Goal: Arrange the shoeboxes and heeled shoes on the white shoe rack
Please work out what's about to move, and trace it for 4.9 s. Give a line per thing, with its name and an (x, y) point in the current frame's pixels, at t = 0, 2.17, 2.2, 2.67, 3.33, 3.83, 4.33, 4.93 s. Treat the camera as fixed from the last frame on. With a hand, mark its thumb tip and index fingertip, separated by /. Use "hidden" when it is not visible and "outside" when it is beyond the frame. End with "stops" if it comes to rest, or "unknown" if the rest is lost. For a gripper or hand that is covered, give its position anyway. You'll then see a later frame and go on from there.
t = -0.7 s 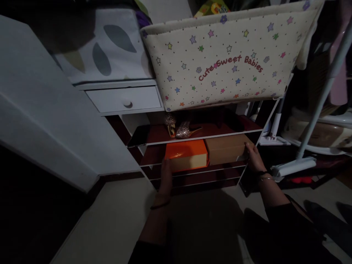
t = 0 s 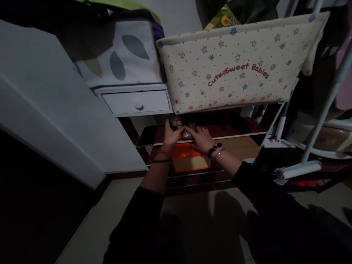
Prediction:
glittery high-heeled shoe: (188, 133) (194, 124) stops
dark red high-heeled shoe: hidden hidden hidden hidden (220, 119) (212, 119) stops
dark red high-heeled shoe: hidden hidden hidden hidden (241, 123) (239, 120) (228, 122) (227, 121)
right hand: (191, 144)/(186, 126) (188, 131)/(194, 123) (188, 130)/(194, 123) (212, 128)/(218, 115) (242, 135)/(245, 115) (240, 126)/(241, 115) (229, 113)/(231, 113) (225, 118)/(226, 117)

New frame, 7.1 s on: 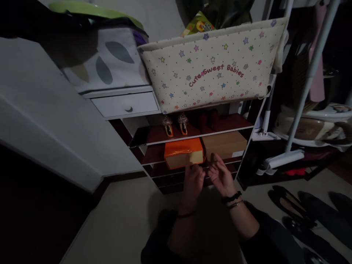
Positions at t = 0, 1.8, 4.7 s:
left hand: (202, 169)/(191, 154) (191, 219)/(194, 190) (196, 184)/(192, 193)
right hand: (216, 164)/(217, 155) (237, 203)/(236, 163) (207, 185)/(207, 178)

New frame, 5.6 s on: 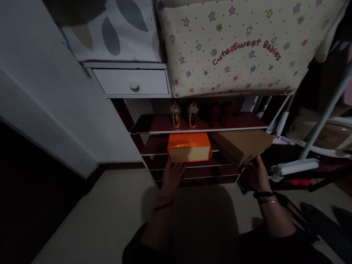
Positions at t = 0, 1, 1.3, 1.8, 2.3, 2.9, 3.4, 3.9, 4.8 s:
orange shoebox: (189, 147) (193, 149) (193, 150) (174, 147) stops
brown cardboard shoebox: (243, 145) (243, 143) (241, 143) (235, 143) (229, 147) stops
dark red high-heeled shoe: (226, 113) (226, 113) (226, 113) (226, 113) (226, 113) (234, 111) (238, 113) (244, 115) (244, 115)
right hand: (256, 155)/(254, 156) (246, 149)/(253, 144) (246, 149)/(252, 145) (249, 148)/(250, 145) (255, 146)/(260, 134) (233, 122)/(228, 106) (245, 126)/(245, 106) (204, 140)/(191, 125) (182, 145)/(167, 131)

